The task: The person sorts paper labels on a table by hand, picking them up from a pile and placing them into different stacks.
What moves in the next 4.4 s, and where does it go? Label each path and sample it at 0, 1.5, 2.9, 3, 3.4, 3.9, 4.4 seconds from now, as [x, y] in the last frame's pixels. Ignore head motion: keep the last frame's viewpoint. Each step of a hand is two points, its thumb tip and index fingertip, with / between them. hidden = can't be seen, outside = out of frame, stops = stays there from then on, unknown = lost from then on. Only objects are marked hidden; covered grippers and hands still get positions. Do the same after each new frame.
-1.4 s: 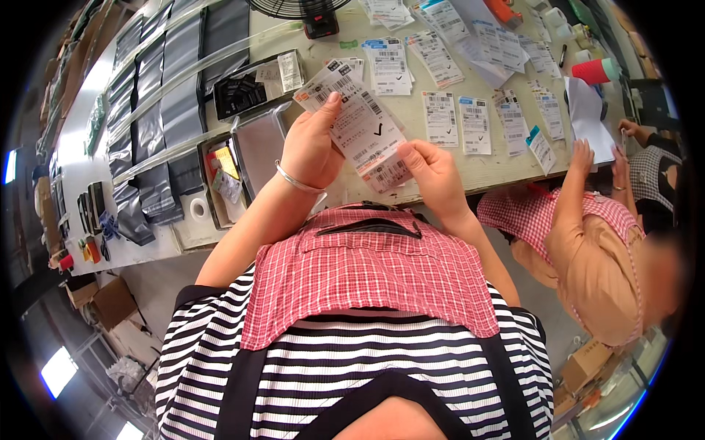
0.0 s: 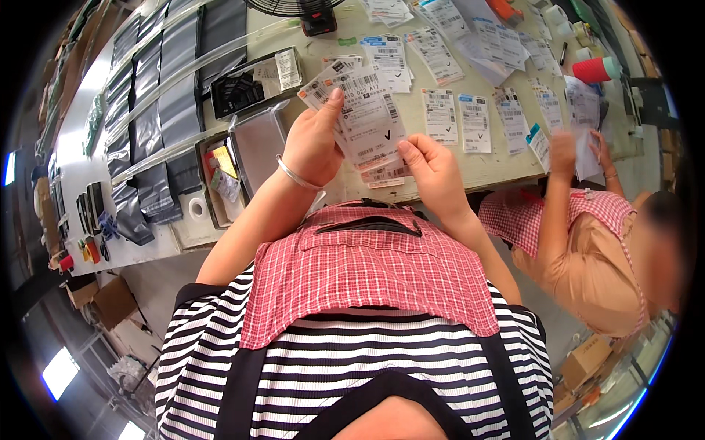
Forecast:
stack of white shipping labels: [355, 110] [365, 127] [363, 121] [382, 137] [349, 115] [344, 111] [377, 135]
folded strip of shipping labels: [384, 168] [382, 139] [393, 145] [390, 143] [384, 173] [388, 180] [389, 143]
left hand: [333, 88]/[357, 93] [356, 120]/[365, 107] [358, 110]/[377, 119] [372, 120]/[389, 125] [333, 97]/[355, 96] [330, 96]/[356, 87] [365, 115]/[382, 123]
right hand: [403, 146]/[397, 152] [406, 110]/[400, 125] [412, 99]/[408, 112] [408, 92]/[404, 105] [399, 144]/[395, 155] [403, 149]/[395, 159] [410, 89]/[407, 107]

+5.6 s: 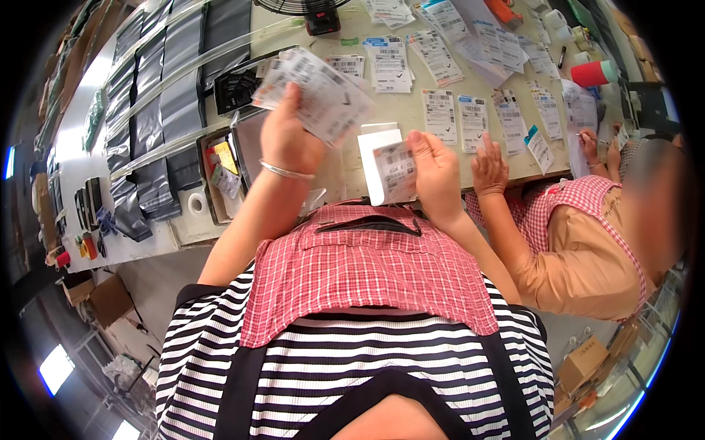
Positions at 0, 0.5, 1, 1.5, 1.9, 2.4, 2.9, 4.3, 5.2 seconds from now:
stack of white shipping labels: [314, 95] [371, 131] [347, 111] [330, 111] [325, 106] [305, 101] [306, 93] [301, 97] [308, 72]
folded strip of shipping labels: [391, 170] [385, 141] [381, 170] [391, 139] [418, 128] [369, 166] [369, 161] [427, 146] [418, 152]
left hand: [294, 84]/[312, 76] [359, 102]/[379, 116] [325, 89]/[348, 90] [327, 94]/[347, 93] [313, 94]/[325, 90] [300, 101]/[306, 96] [301, 90]/[306, 85] [285, 91]/[293, 86] [295, 66]/[300, 62]
right hand: [414, 133]/[400, 145] [397, 95]/[397, 118] [396, 149]/[388, 160] [419, 138]/[406, 147] [439, 126]/[425, 131] [397, 168]/[395, 167] [400, 166]/[399, 168] [445, 154]/[441, 162] [442, 160]/[439, 163]

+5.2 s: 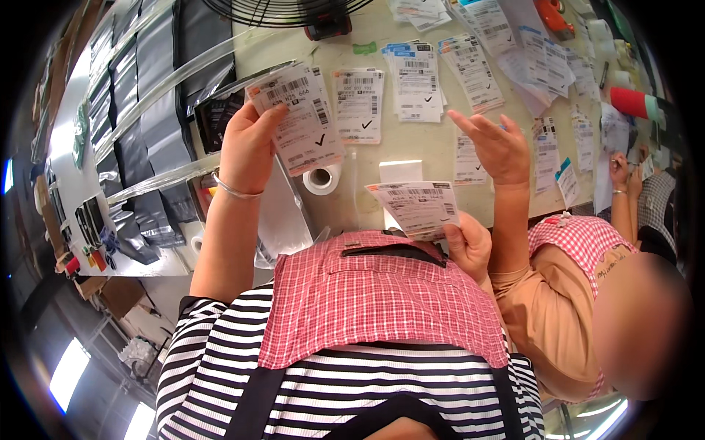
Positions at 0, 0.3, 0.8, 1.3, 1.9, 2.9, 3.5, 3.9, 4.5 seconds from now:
stack of white shipping labels: [297, 118] [349, 111] [360, 104] [358, 107] [364, 108] [364, 133] stops
folded strip of shipping labels: [421, 211] [418, 206] [428, 200] [435, 204] [437, 205] [425, 250] [413, 283] [414, 295] [410, 311]
small bunch of white shipping labels: hidden hidden hidden hidden hidden [422, 171] [401, 212] [391, 229] [382, 256]
left hand: [281, 108]/[288, 97] [339, 99]/[337, 95] [351, 88]/[344, 84] [346, 87]/[333, 72] [346, 97]/[327, 61] [401, 205]/[413, 191] [376, 231]/[396, 222] [362, 201]/[398, 185] [341, 229]/[387, 211]
right hand: [444, 226]/[441, 223] [445, 223]/[442, 221] [455, 219]/[449, 217] [462, 223]/[454, 222] [465, 226]/[458, 225] [459, 227]/[438, 225] [444, 263]/[425, 262] [437, 274]/[420, 265] [432, 300]/[414, 281]

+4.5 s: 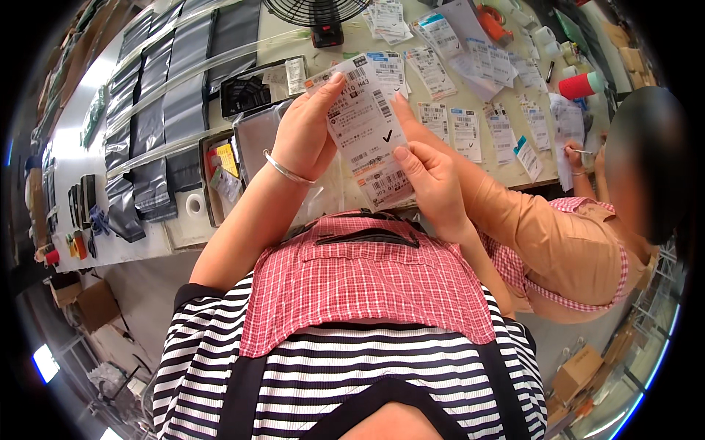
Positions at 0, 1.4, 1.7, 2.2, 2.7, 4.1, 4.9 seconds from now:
folded strip of shipping labels: [386, 181] [397, 184] [387, 157] [387, 158] [380, 178] [404, 185] [418, 149]
small bunch of white shipping labels: [358, 110] [311, 97] [371, 158] [376, 158] [352, 125] [382, 118] [368, 88]
left hand: [335, 77]/[359, 79] [283, 70]/[315, 65] [363, 128]/[382, 133] [344, 110]/[379, 125] [333, 102]/[350, 102] [362, 90]/[381, 99] [357, 69]/[368, 71]
right hand: [400, 153]/[385, 157] [418, 142]/[403, 150] [402, 107]/[393, 120] [400, 104]/[397, 127] [401, 158]/[392, 164] [410, 150]/[399, 155] [430, 127]/[423, 130]

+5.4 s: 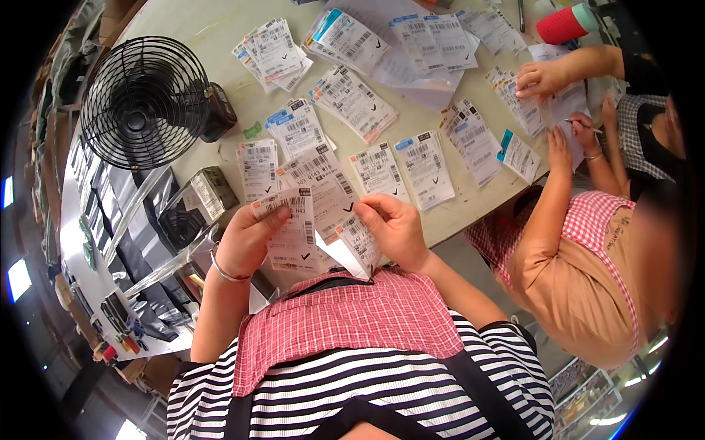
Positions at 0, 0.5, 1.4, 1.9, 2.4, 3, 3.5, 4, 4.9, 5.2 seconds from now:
folded strip of shipping labels: [356, 244] [359, 230] [369, 226] [365, 225] [361, 225] [361, 238] [286, 283] [318, 326] [330, 330] [329, 320]
small bunch of white shipping labels: [286, 229] [297, 180] [361, 116] [358, 94] [366, 73] [308, 204] [253, 301] [240, 322] [250, 321] [242, 316]
single white shipping label: [319, 181] [324, 143] [387, 95] [386, 71] [388, 59] [381, 58] stops
left hand: [283, 212]/[296, 203] [275, 163]/[288, 156] [331, 95]/[344, 89] [334, 75]/[345, 73] [354, 53]/[360, 55] [295, 165]/[313, 167] [239, 269]/[260, 253] [227, 301]/[244, 278] [236, 299]/[254, 276] [229, 290]/[253, 270]
right hand: [358, 210]/[357, 207] [377, 195]/[375, 191] [380, 195]/[377, 189] [381, 194]/[378, 190] [381, 195]/[376, 191] [380, 196]/[378, 185] [287, 261]/[285, 241] [311, 311]/[321, 301] [318, 314]/[331, 301] [323, 304]/[331, 290]

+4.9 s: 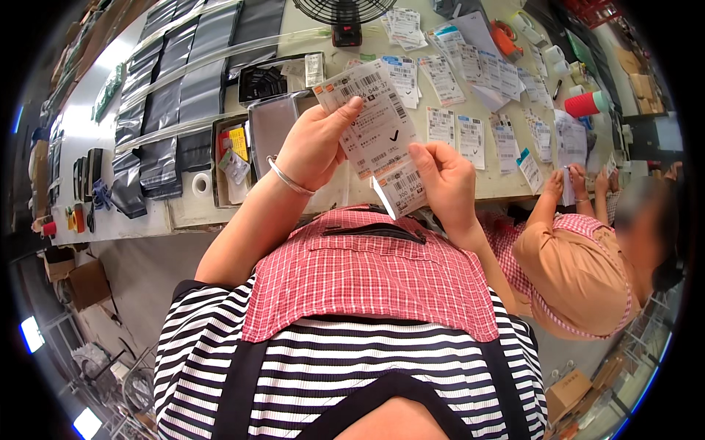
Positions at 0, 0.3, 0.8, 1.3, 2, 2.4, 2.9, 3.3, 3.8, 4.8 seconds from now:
folded strip of shipping labels: [401, 187] [404, 177] [453, 163] [456, 190] [423, 174] [414, 171] [405, 137] [409, 130] [410, 127] [394, 167]
small bunch of white shipping labels: [363, 118] [353, 114] [290, 80] [301, 68] [375, 80] [397, 96] [423, 105] [443, 129] stops
left hand: [353, 102]/[369, 105] [349, 96]/[365, 105] [276, 80]/[286, 74] [292, 67]/[291, 67] [358, 75]/[355, 80] [376, 89]/[372, 97] [400, 102]/[397, 112] [423, 128]/[420, 131] [403, 82]/[414, 106] [326, 61]/[361, 61]
right hand: [413, 151]/[415, 158] [421, 144]/[419, 150] [453, 155]/[456, 151] [446, 163]/[448, 156] [427, 153]/[435, 146] [427, 155]/[437, 151] [426, 156]/[438, 150] [429, 152]/[439, 149] [429, 141]/[434, 138] [413, 128]/[403, 139]

